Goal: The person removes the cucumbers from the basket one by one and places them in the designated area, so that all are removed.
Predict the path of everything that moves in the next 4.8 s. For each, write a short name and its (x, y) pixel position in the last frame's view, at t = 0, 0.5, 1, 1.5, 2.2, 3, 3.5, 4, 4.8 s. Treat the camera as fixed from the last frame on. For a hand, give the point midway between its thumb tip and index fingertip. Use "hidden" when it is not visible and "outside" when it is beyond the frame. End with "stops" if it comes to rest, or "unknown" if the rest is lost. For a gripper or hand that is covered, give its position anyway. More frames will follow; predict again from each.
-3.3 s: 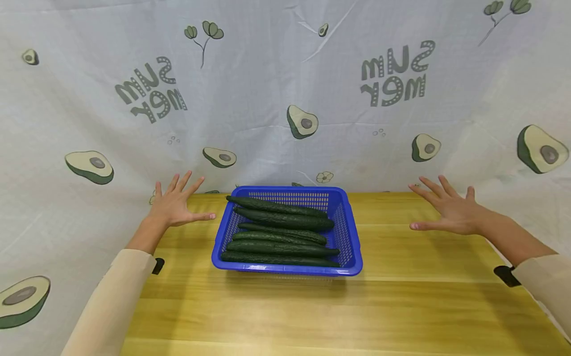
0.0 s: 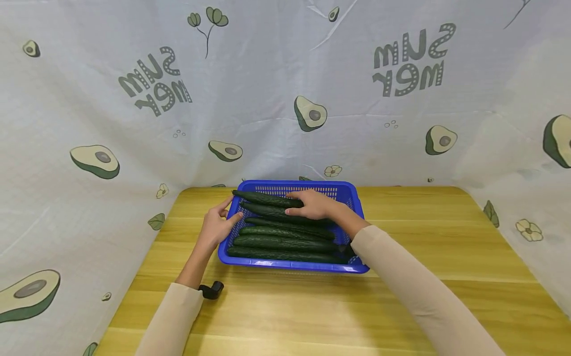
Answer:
long dark green cucumber: (285, 202) (286, 203) (289, 195) (300, 184) (345, 184) (404, 190) (426, 200) (420, 211) (417, 216)
right hand: (296, 203) (296, 203) (297, 195) (310, 183) (358, 184) (418, 191) (439, 200) (429, 212) (422, 215)

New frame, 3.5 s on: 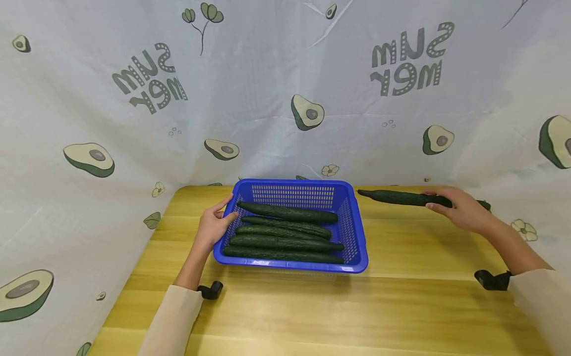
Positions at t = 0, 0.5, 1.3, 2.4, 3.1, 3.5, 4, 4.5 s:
long dark green cucumber: (423, 200) (416, 211) (413, 215) (407, 216) stops
right hand: (436, 200) (426, 211) (419, 215) (357, 183) (308, 183) (296, 193) (290, 206) (290, 212)

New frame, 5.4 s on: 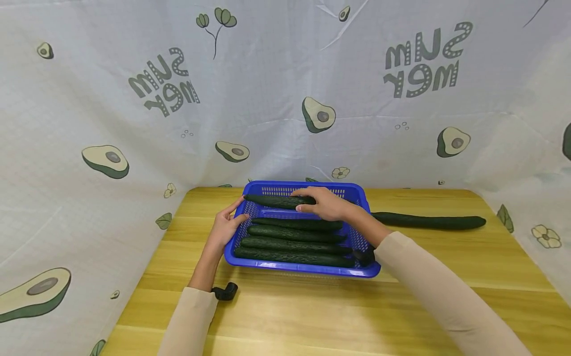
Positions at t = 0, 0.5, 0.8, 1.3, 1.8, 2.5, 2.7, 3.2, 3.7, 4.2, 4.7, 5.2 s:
thick dark green cucumber: (301, 204) (314, 198) (323, 194) (351, 196) (386, 200) (435, 210) (444, 214) (439, 228) (432, 233) stops

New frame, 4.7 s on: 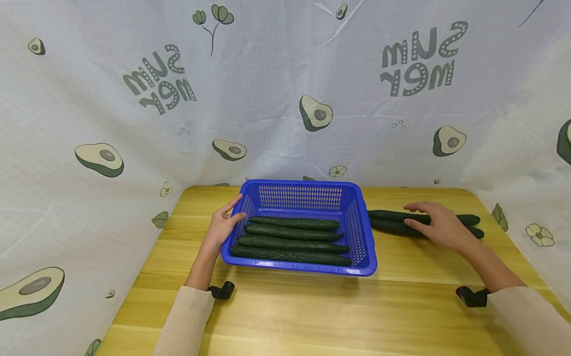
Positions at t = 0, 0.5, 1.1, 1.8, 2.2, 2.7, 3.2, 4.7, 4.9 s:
slim dark green cucumber: (294, 223) (294, 223) (294, 223) (294, 223) (294, 223) (294, 223) (295, 224) (314, 196) (326, 193)
right hand: (417, 217) (390, 203) (340, 187) (305, 199) (299, 210) (301, 220) (303, 225) (320, 197) (331, 195)

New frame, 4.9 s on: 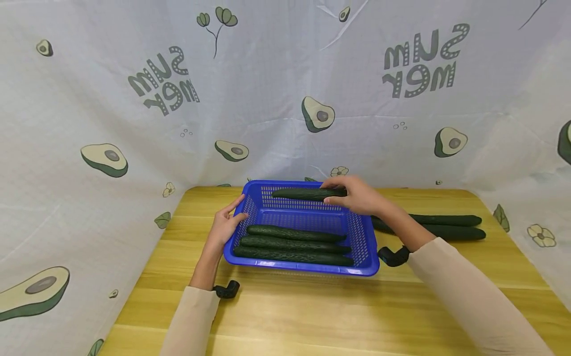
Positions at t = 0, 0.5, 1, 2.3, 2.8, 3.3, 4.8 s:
slim dark green cucumber: (328, 194) (357, 197) (388, 201) (436, 232) (432, 239) (429, 243) (429, 243)
right hand: (333, 195) (362, 199) (391, 202) (439, 232) (434, 242) (433, 247) (379, 199)

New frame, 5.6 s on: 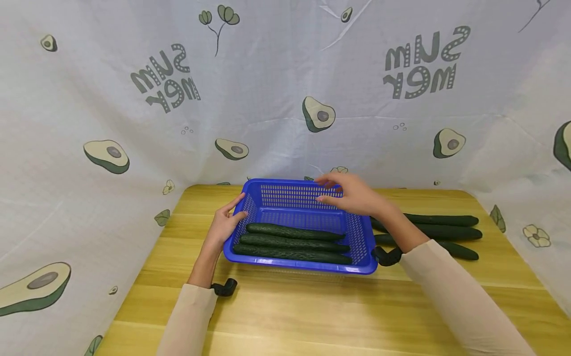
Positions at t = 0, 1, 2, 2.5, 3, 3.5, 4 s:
curved dark green cucumber: (295, 233) (295, 233) (295, 233) (295, 233) (298, 230) (301, 218) (315, 211)
right hand: (327, 192) (298, 207) (296, 232) (298, 236) (297, 232) (297, 221) (312, 213)

